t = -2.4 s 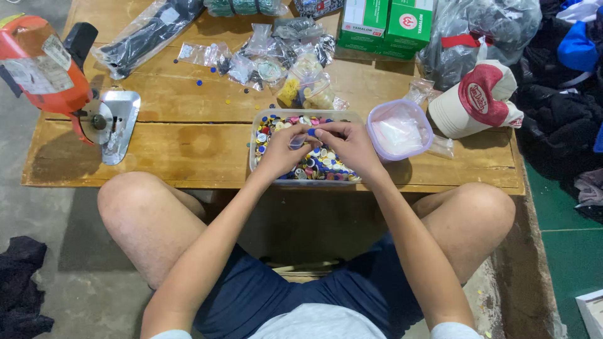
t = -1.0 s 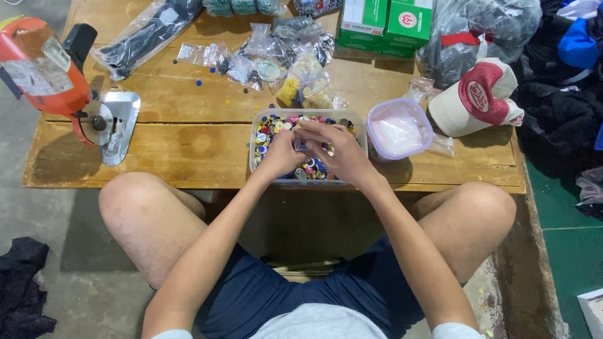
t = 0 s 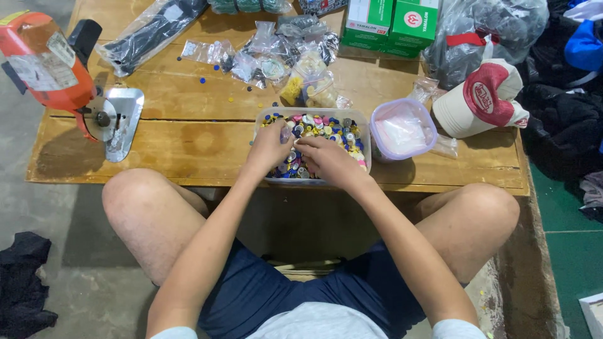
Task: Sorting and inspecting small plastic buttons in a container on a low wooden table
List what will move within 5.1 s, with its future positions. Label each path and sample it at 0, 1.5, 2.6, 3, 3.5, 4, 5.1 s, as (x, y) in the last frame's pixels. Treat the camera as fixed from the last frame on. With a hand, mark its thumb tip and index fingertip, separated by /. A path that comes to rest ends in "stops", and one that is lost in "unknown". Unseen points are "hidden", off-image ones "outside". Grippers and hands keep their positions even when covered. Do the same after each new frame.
small clear bag of blue buttons: (285, 135) (295, 151) (297, 152) (290, 139) (307, 141) (309, 151) (289, 132)
left hand: (292, 139)/(288, 136) (302, 151)/(308, 139) (312, 158)/(306, 152) (304, 126)/(311, 133) (312, 144)/(315, 125) (319, 158)/(317, 122) (300, 128)/(297, 126)
right hand: (304, 157)/(296, 149) (313, 148)/(310, 141) (326, 169)/(329, 164) (324, 142)/(322, 139) (334, 133)/(329, 126) (321, 149)/(317, 143) (334, 151)/(332, 142)

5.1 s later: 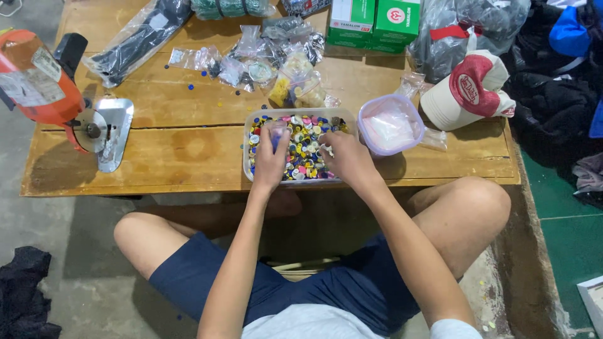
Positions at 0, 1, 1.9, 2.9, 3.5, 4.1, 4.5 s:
small clear bag of blue buttons: (277, 135) (277, 143) (285, 153) (285, 151) (285, 152) (283, 150) (281, 147)
left hand: (287, 131)/(285, 129) (286, 144)/(281, 134) (300, 165)/(284, 144) (292, 158)/(287, 145) (292, 162)/(288, 150) (292, 158)/(289, 148) (295, 153)/(290, 144)
right hand: (323, 151)/(321, 142) (319, 141)/(316, 136) (320, 143)/(320, 132) (310, 149)/(304, 146) (308, 153)/(306, 149) (303, 154)/(301, 145) (302, 150)/(298, 144)

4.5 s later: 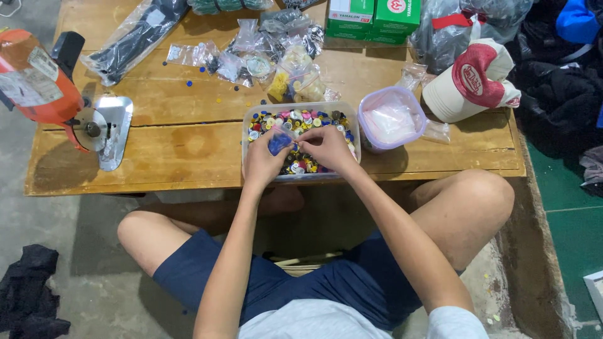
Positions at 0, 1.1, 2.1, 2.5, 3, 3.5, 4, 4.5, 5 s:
small clear bag of blue buttons: (279, 142) (290, 137) (299, 141) (300, 141) (299, 141) (296, 140) (299, 142) (284, 74) (289, 90)
left hand: (293, 148)/(288, 139) (303, 131)/(302, 127) (310, 137)/(312, 125) (310, 138)/(312, 124) (309, 141)/(310, 127) (303, 136)/(301, 137) (308, 140)/(310, 139) (305, 143)/(296, 142) (306, 140)/(299, 138)
right hand: (300, 145)/(296, 139) (316, 118)/(318, 109) (317, 127)/(313, 120) (315, 128)/(312, 120) (313, 130)/(305, 123) (318, 127)/(316, 110) (310, 131)/(308, 127) (292, 65)/(295, 61) (324, 74)/(329, 89)

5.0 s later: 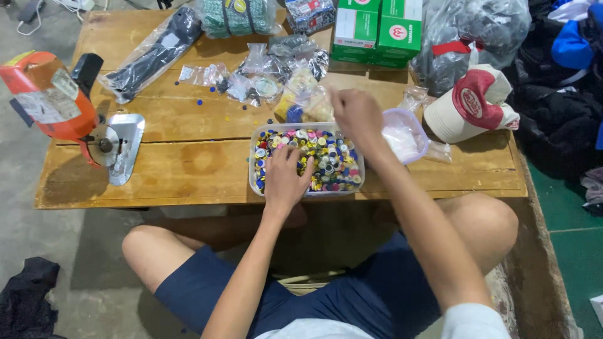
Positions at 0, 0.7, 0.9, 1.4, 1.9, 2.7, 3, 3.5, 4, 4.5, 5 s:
small clear zip bag: hidden hidden (384, 134) (325, 148) (322, 165) (315, 163) (311, 166) (310, 159) (307, 169) (299, 174) (307, 155)
left hand: (311, 160)/(304, 158) (318, 165)/(310, 160) (316, 163)/(310, 160) (308, 154)/(298, 128) (318, 164)/(308, 173) (312, 154)/(314, 160) (307, 151)/(319, 157) (308, 151)/(317, 149) (314, 154)/(325, 153) (309, 166)/(312, 156) (310, 164)/(313, 143)
right hand: (329, 98)/(334, 111) (361, 144)/(370, 147) (370, 140)/(370, 140) (332, 148)/(330, 141) (327, 157)/(325, 149) (323, 159)/(318, 153) (320, 158)/(312, 152) (315, 158)/(313, 153) (325, 160)/(320, 153) (323, 168)/(323, 161) (319, 155)/(316, 153)

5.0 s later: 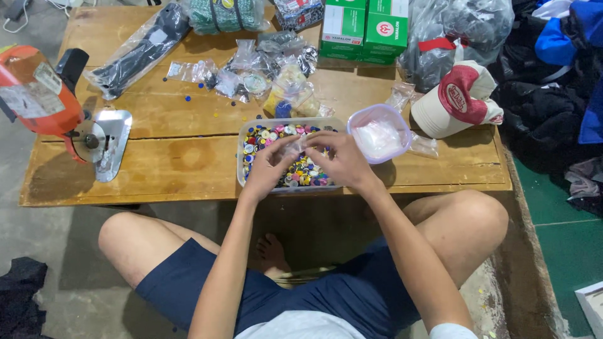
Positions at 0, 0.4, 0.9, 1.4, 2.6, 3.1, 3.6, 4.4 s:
small clear zip bag: (292, 148) (299, 151) (286, 142) (271, 145) (283, 155) (282, 155) (284, 154) (290, 162)
left hand: (296, 157)/(299, 136) (309, 159)/(304, 134) (286, 147)/(286, 137) (288, 141)/(274, 126) (298, 160)/(292, 140) (299, 166)/(292, 140) (296, 159)/(293, 142) (301, 166)/(303, 158)
right hand: (303, 147)/(300, 146) (309, 142)/(308, 139) (305, 139)/(299, 125) (301, 158)/(297, 158) (311, 170)/(310, 167) (306, 145)/(300, 142) (299, 145)/(294, 140) (321, 176)/(320, 174)

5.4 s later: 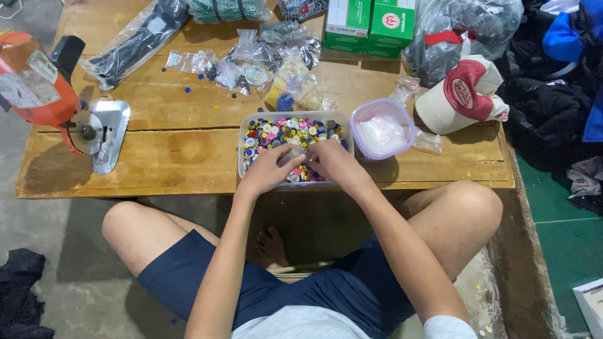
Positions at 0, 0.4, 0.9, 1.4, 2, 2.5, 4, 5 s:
small clear zip bag: (291, 156) (288, 154) (289, 160) (288, 159) (287, 157) (283, 154) (282, 158) (279, 144)
left hand: (303, 158)/(305, 151) (301, 154)/(300, 149) (297, 172)/(298, 152) (295, 168)/(296, 151) (295, 165)/(297, 150) (293, 160)/(294, 147) (299, 162)/(300, 154) (280, 133)/(291, 131)
right hand: (312, 163)/(308, 160) (307, 163)/(302, 156) (308, 171)/(305, 167) (308, 167)/(303, 163) (309, 170)/(306, 168) (301, 158)/(300, 154) (292, 161)/(289, 155) (320, 159)/(320, 148)

